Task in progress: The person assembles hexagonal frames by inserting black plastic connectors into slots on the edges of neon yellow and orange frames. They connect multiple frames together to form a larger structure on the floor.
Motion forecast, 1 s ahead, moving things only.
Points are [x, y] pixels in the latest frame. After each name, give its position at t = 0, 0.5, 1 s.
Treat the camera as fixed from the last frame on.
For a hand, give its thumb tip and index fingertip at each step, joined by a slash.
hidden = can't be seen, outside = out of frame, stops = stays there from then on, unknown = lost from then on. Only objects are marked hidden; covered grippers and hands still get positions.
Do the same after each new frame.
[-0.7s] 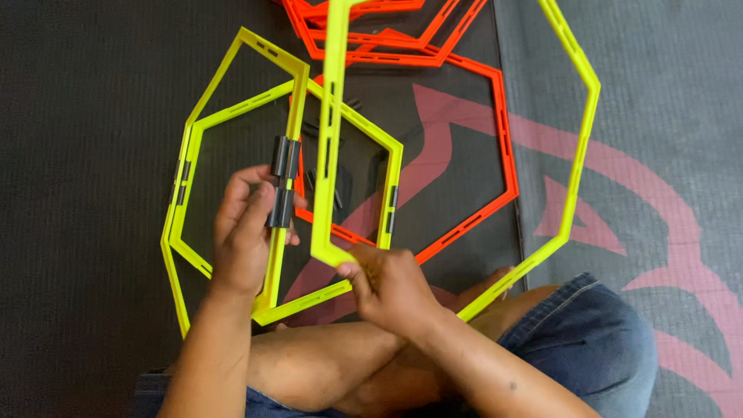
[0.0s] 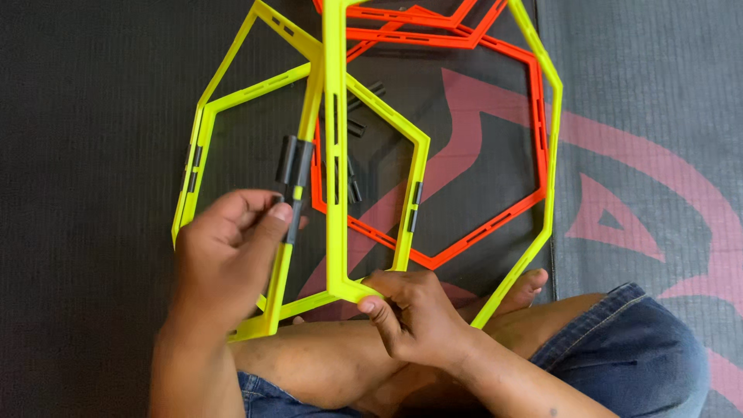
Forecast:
linked yellow hexagonal frames with black connectors: [261, 180] [268, 179] [245, 176]
single neon yellow hexagonal frame: [441, 145] [424, 152] [416, 158]
left hand: [280, 210]/[285, 207] [289, 214]/[290, 212] [189, 229]/[219, 207]
right hand: [360, 303]/[377, 312] [353, 316]/[363, 316] [353, 331]/[350, 320]

